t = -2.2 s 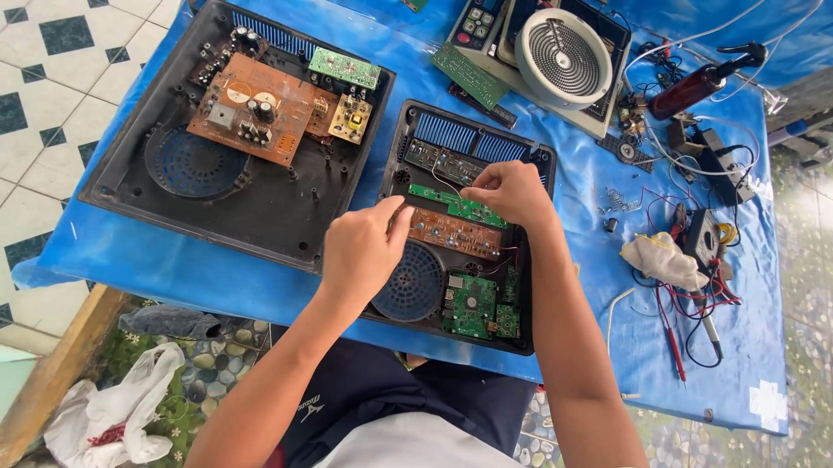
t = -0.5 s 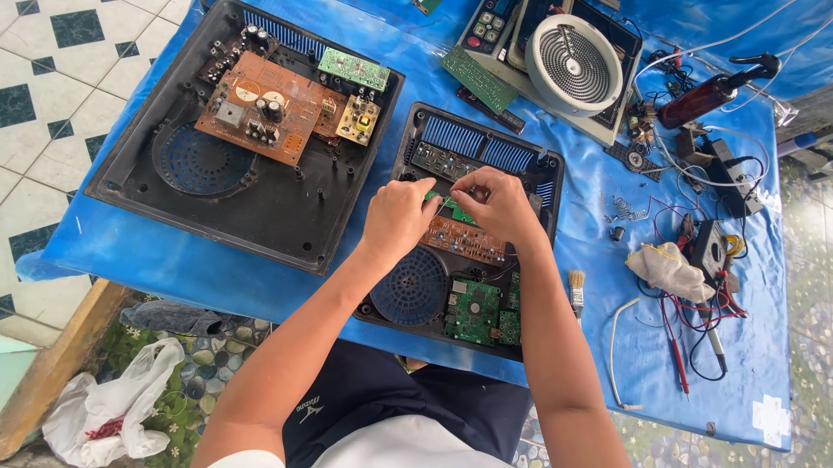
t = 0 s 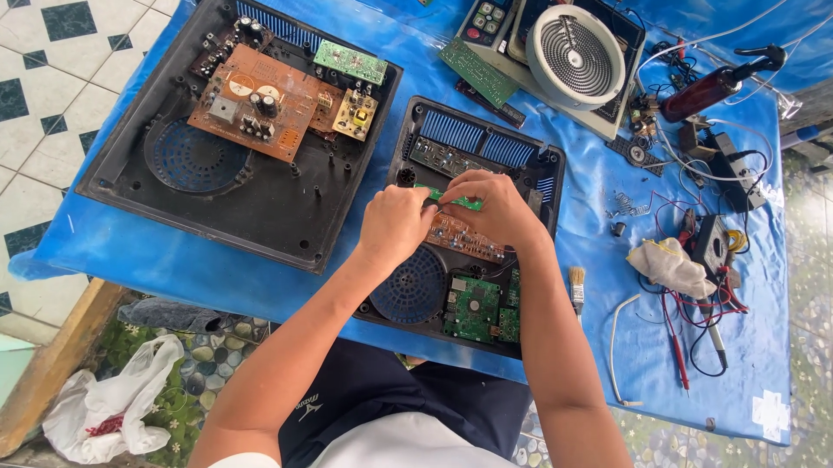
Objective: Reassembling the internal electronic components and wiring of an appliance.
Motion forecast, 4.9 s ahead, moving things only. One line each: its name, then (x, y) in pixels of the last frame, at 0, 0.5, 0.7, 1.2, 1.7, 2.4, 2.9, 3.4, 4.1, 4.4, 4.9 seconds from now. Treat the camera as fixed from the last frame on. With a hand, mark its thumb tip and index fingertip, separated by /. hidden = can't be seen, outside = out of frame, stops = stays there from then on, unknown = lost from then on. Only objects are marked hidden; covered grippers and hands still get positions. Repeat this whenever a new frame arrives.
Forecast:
short white jumper wire: (436, 200) (441, 193) (444, 193) (440, 192) (480, 188) hidden hidden hidden hidden hidden hidden
left hand: (427, 207)/(427, 197) (426, 202)/(432, 200) (422, 203)/(431, 199) (429, 200)/(438, 195) (418, 196)/(424, 188) (432, 195)/(438, 169) (448, 199)/(439, 166) (448, 198)/(431, 175) stops
right hand: (448, 207)/(438, 200) (452, 192)/(448, 193) (454, 193)/(451, 195) (448, 193)/(441, 187) (479, 172)/(478, 175) (482, 169)/(483, 169) (479, 168)/(479, 170) stops

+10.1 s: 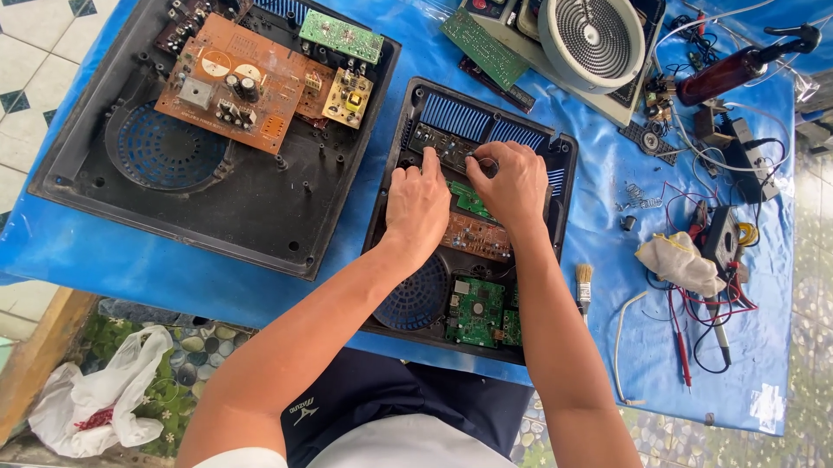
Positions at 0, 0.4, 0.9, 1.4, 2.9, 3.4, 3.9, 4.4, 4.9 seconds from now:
left hand: (446, 196)/(432, 163) (441, 191)/(433, 163) (434, 189)/(432, 164) (434, 189)/(433, 163) (440, 192)/(435, 164) (442, 193)/(434, 163) (436, 194)/(434, 162) (439, 198)/(429, 171) (437, 217)/(433, 184)
right hand: (472, 159)/(477, 159) (473, 158)/(474, 162) (471, 161)/(474, 164) (469, 161)/(473, 164) (474, 170)/(472, 166) (476, 175)/(476, 165) (509, 158)/(500, 149) (517, 195)/(507, 166) (531, 200)/(525, 174)

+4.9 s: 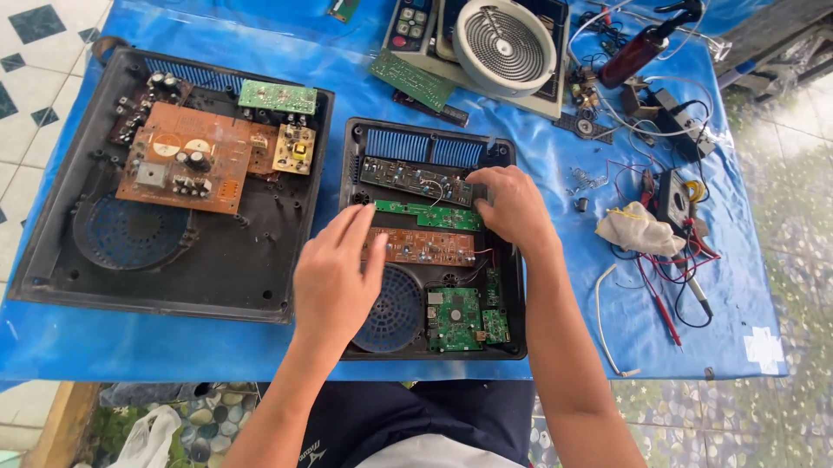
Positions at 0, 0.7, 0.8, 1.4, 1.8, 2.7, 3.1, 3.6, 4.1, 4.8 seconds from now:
left hand: (384, 239)/(375, 210) (332, 288)/(331, 272) (331, 288)/(333, 274) (333, 293)/(335, 281) (333, 292)/(336, 280) (334, 294)/(337, 281) (334, 295)/(337, 282) (324, 351)/(326, 337) (466, 381)/(477, 374) (488, 423)/(498, 414)
right hand: (481, 204)/(469, 182) (472, 221)/(467, 209) (471, 224)/(467, 212) (478, 214)/(469, 203) (479, 212)/(469, 202) (465, 228)/(467, 212) (476, 221)/(475, 207) (603, 263)/(604, 253) (549, 321)/(549, 321) (546, 330)/(546, 324)

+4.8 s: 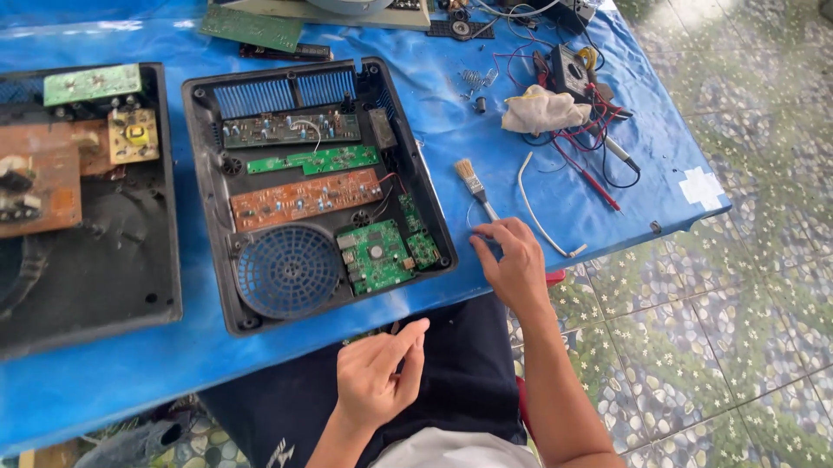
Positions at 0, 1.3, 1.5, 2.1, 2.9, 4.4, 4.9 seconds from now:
thin pale curved wire: (470, 218) (417, 449) (420, 444) (431, 449) outside (358, 438) (448, 458)
left hand: (420, 335)/(426, 322) (416, 421)/(403, 448) (414, 422)/(399, 450) (412, 425)/(394, 455) (380, 459)/(398, 461) (355, 431)/(376, 446) (441, 432)/(424, 434)
right hand: (475, 236)/(475, 231) (428, 421)/(416, 426) (430, 414)/(423, 422) (438, 424)/(436, 414) (460, 412)/(458, 413) (418, 436)/(414, 436) (457, 442)/(453, 434)

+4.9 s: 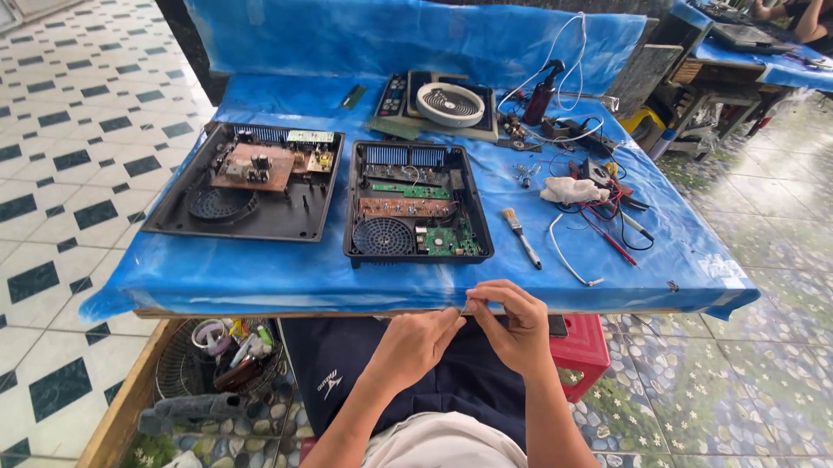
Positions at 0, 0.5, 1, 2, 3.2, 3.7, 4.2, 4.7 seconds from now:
thin pale curved wire: (462, 309) (463, 309) (459, 314) (460, 309) (416, 276) (425, 287) (378, 292) (422, 285)
left hand: (460, 324)/(446, 332) (457, 322)/(443, 327) (452, 320)/(434, 330) (446, 310)/(434, 324) (414, 286)/(412, 307) (426, 293)/(421, 313) (360, 280)/(373, 303) (417, 291)/(420, 319)
right hand: (470, 306)/(468, 296) (474, 309)/(471, 307) (474, 314)/(467, 313) (481, 301)/(481, 301) (435, 313)/(433, 309) (445, 310)/(445, 315) (474, 290)/(469, 289) (434, 304)/(429, 298)

